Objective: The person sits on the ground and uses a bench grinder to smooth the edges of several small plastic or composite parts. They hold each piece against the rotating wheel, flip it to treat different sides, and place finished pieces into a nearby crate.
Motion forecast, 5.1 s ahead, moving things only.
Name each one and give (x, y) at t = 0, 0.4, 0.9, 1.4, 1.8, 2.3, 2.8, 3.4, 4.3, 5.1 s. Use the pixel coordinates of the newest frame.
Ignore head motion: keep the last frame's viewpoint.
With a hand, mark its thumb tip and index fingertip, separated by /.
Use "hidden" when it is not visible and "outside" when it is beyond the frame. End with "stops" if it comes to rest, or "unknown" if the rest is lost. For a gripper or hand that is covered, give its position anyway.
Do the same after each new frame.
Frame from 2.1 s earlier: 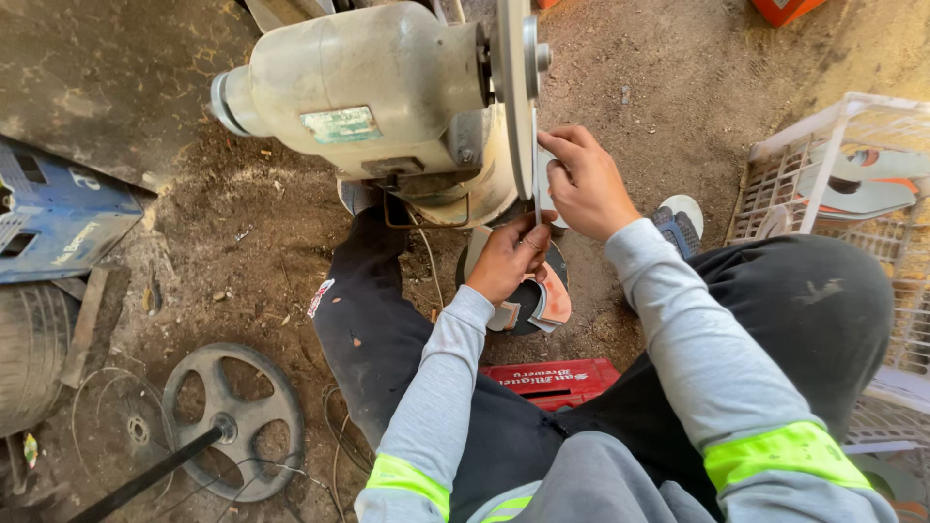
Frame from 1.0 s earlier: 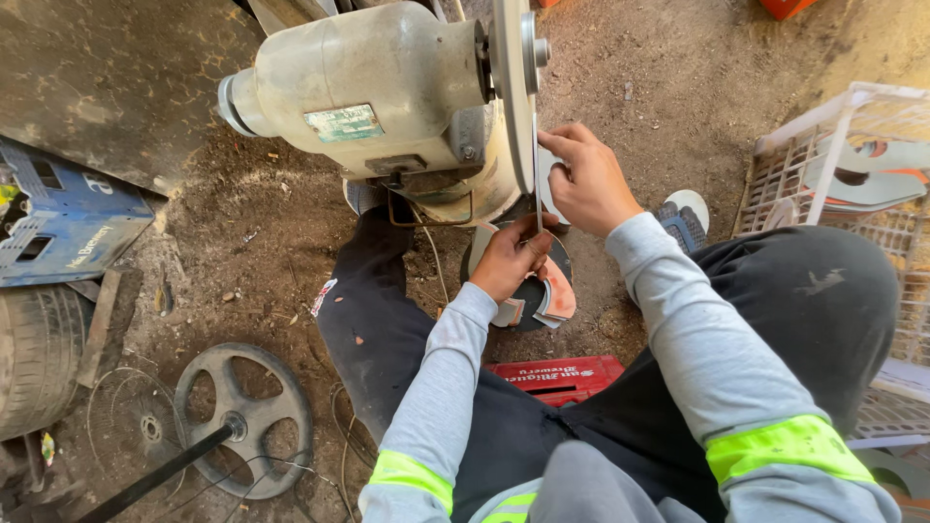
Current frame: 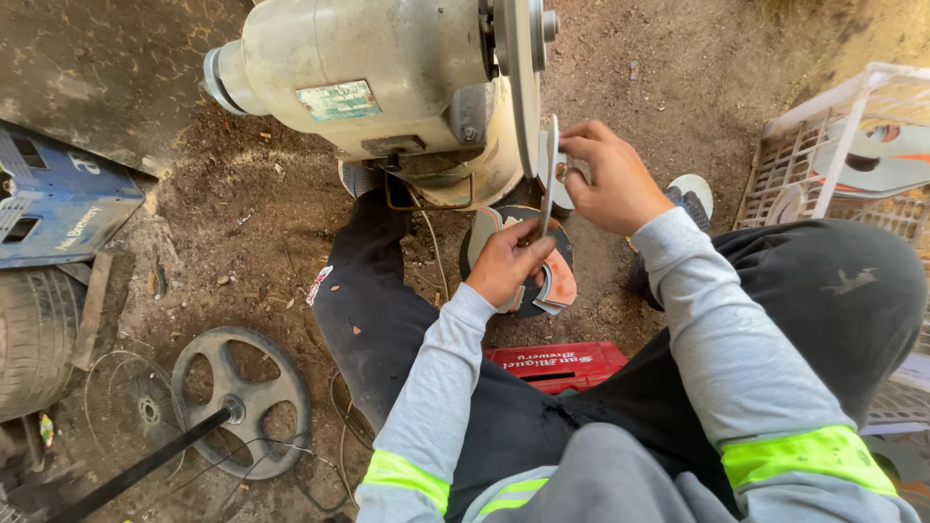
gray curved flat plate: (551, 177) (541, 145) (564, 199) (545, 137) (541, 177) (545, 152) (549, 210) (536, 173) (568, 205) (539, 174)
left hand: (550, 245)/(557, 228) (545, 204)/(552, 219) (564, 252)/(556, 241) (549, 189)/(553, 207) (544, 240)/(551, 249) (548, 216)/(553, 225) (558, 272)/(553, 255) (546, 238)/(549, 220) (556, 267)/(542, 240) (541, 233)/(546, 245)
right hand: (573, 174)/(559, 146) (566, 159)/(545, 118) (595, 187)/(573, 164) (572, 155)/(548, 98) (568, 198)/(546, 151) (565, 165)/(546, 113) (580, 212)/(548, 193) (565, 178)/(543, 128) (596, 204)/(574, 182) (560, 192)/(543, 136)

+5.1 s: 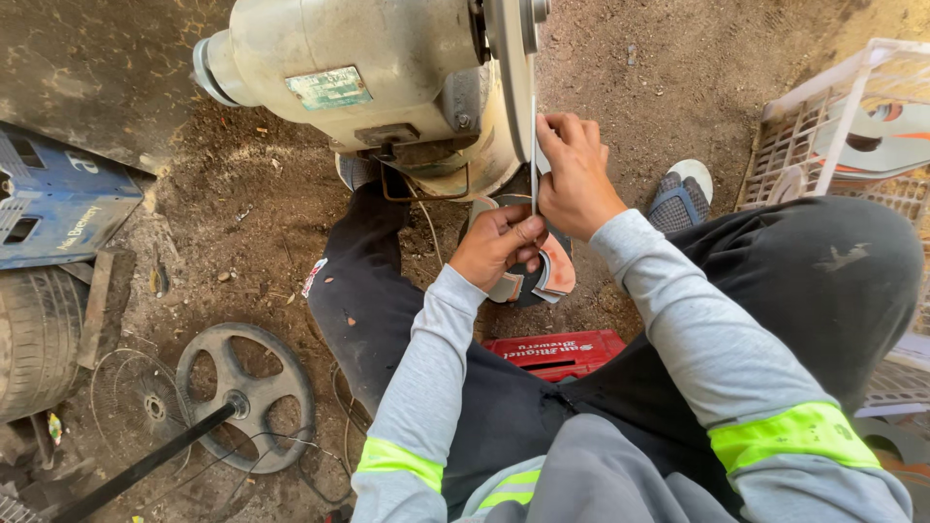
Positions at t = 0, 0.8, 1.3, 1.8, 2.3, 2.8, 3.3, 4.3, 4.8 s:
gray curved flat plate: (533, 160) (565, 170) (533, 124) (585, 217) (570, 194) (539, 135) (550, 194) (550, 188) (531, 142)
left hand: (536, 219)/(541, 232) (570, 241)/(574, 218) (536, 187)/(539, 197) (624, 279)/(603, 264) (589, 262)/(551, 201) (567, 195)/(564, 171) (570, 253)/(539, 216) (566, 252)/(533, 208) (564, 208)/(559, 180)
right hand: (554, 177)/(536, 121) (591, 176)/(560, 137) (560, 152)/(536, 90) (599, 223)/(598, 197) (592, 124)/(585, 132) (569, 131)/(542, 101) (588, 174)/(559, 169) (593, 163)/(567, 158) (560, 140)/(531, 99)

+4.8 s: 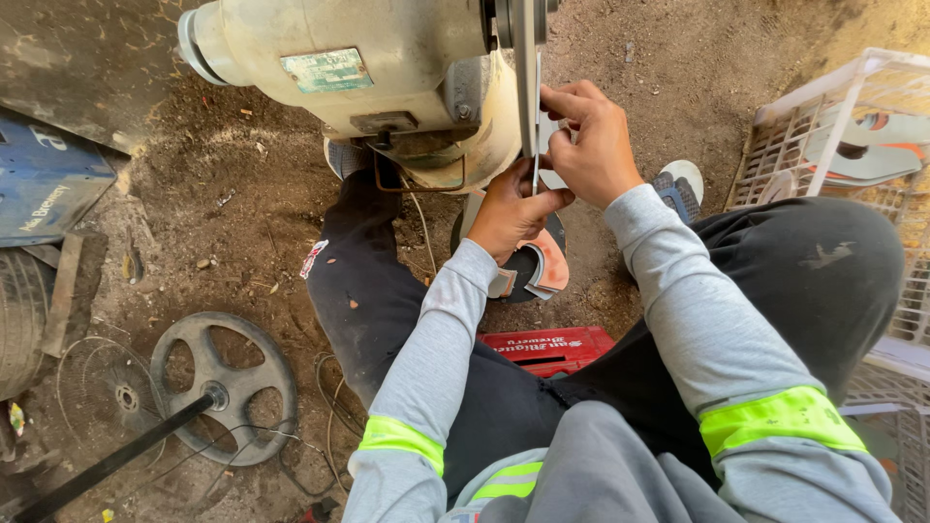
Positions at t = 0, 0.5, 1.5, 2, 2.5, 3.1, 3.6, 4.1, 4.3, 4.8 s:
gray curved flat plate: (536, 131) (542, 166) (533, 128) (546, 181) (539, 159) (546, 179) (541, 179) (541, 136) (540, 157) (574, 195)
left hand: (567, 200)/(562, 171) (570, 238)/(544, 199) (568, 197)/(560, 167) (559, 242)/(528, 198) (577, 229)/(556, 196) (573, 247)/(539, 205) (562, 248)/(533, 208) (571, 203)/(564, 171) (566, 236)/(556, 202) (535, 239)/(509, 186)
right hand: (566, 130)/(539, 87) (578, 152)/(554, 138) (565, 126)/(534, 88) (595, 172)/(571, 172) (559, 148)/(538, 120) (579, 164)/(558, 153) (578, 176)/(556, 163) (570, 140)/(546, 98) (573, 162)/(545, 133) (604, 189)/(595, 177)

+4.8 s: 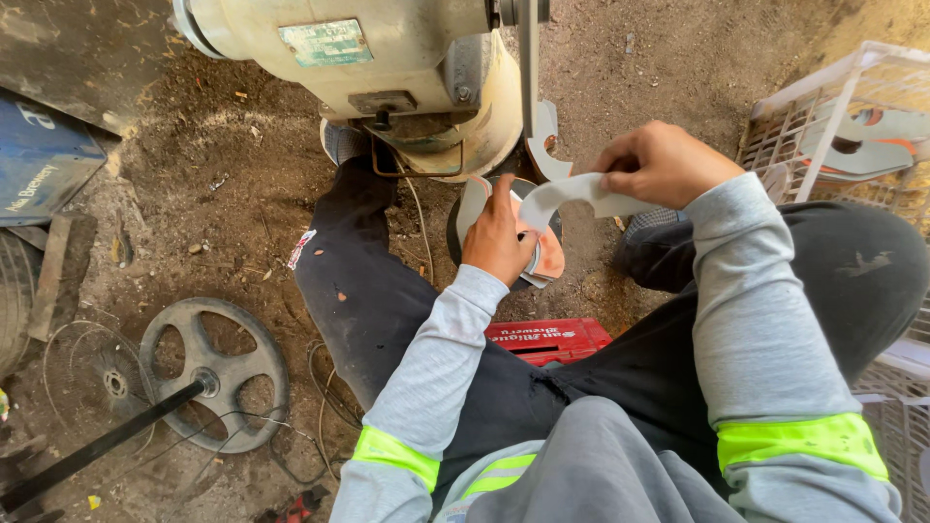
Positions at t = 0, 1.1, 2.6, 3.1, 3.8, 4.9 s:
gray curved flat plate: (574, 190) (556, 87) (561, 181) (518, 221) (527, 229) (559, 246)
gray curved flat plate: (471, 209) (471, 209) (471, 209) (471, 209) (474, 219) (564, 195)
left hand: (533, 235)/(509, 181) (544, 168)/(552, 169) (545, 245)/(537, 218) (504, 229)/(499, 217) (491, 227)/(460, 195) (563, 239)/(541, 192)
right hand: (605, 185)/(596, 173) (562, 121)/(542, 55) (606, 182)/(569, 151) (557, 231)/(548, 221) (548, 223)/(543, 206) (573, 166)/(581, 169)

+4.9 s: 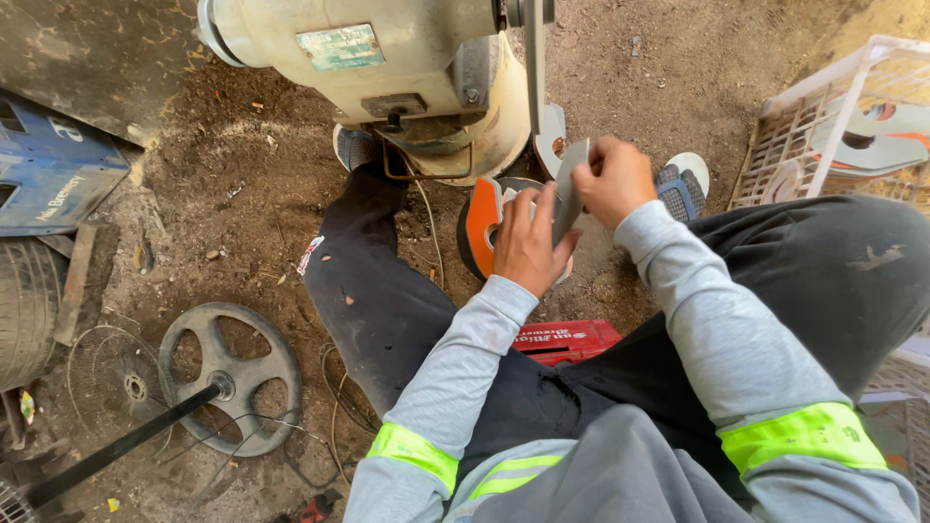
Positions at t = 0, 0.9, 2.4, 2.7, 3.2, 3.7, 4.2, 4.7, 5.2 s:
gray curved flat plate: (568, 189) (563, 80) (563, 109) (551, 88) (569, 136) (547, 95) (566, 140) (565, 84) (570, 135)
left hand: (570, 236)/(548, 190) (562, 166)/(560, 148) (566, 196)/(557, 162) (553, 171)/(551, 147) (563, 221)/(547, 186) (553, 180)/(555, 165) (554, 221)/(540, 190) (556, 175)/(557, 154) (558, 224)/(544, 186)
right hand: (580, 164)/(588, 167) (587, 99)/(557, 56) (595, 119)/(566, 90) (575, 105)/(548, 56) (598, 134)/(566, 115) (570, 124)/(549, 71) (600, 141)/(566, 123) (580, 118)/(557, 60) (592, 137)/(566, 111)

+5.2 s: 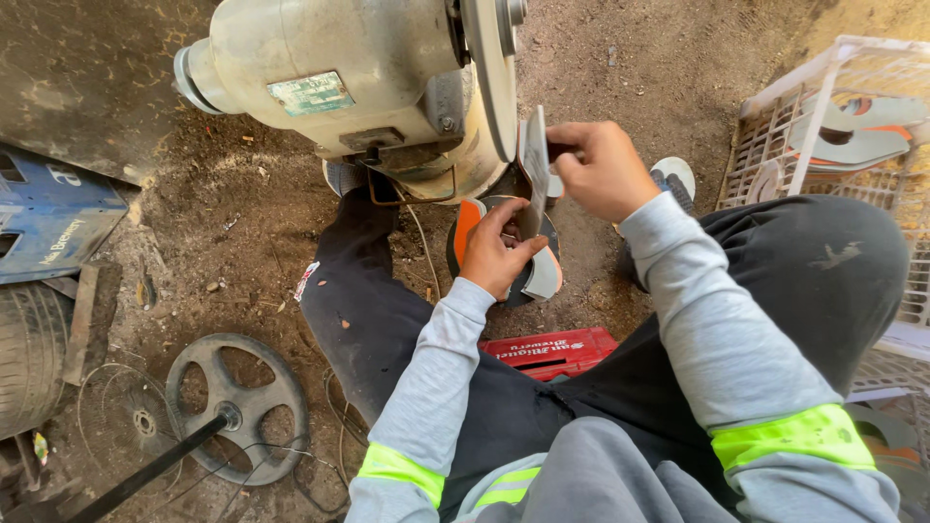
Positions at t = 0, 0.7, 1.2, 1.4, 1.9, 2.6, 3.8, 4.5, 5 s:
gray curved flat plate: (536, 171) (528, 144) (519, 146) (548, 196) (551, 216) (519, 136) (527, 182) (520, 180) (520, 151)
left hand: (544, 244)/(527, 208) (544, 220)/(545, 193) (531, 222)/(533, 204) (566, 266)/(542, 240) (557, 250)/(532, 196) (548, 192)/(551, 195) (553, 233)/(528, 219) (556, 238)/(542, 224) (554, 210)/(542, 202)
right hand: (568, 161)/(540, 136) (558, 153)/(534, 112) (551, 164)/(521, 116) (573, 219)/(554, 191) (581, 178)/(570, 164) (552, 148)/(521, 115) (573, 169)/(541, 164) (558, 168)/(524, 148) (551, 146)/(521, 119)

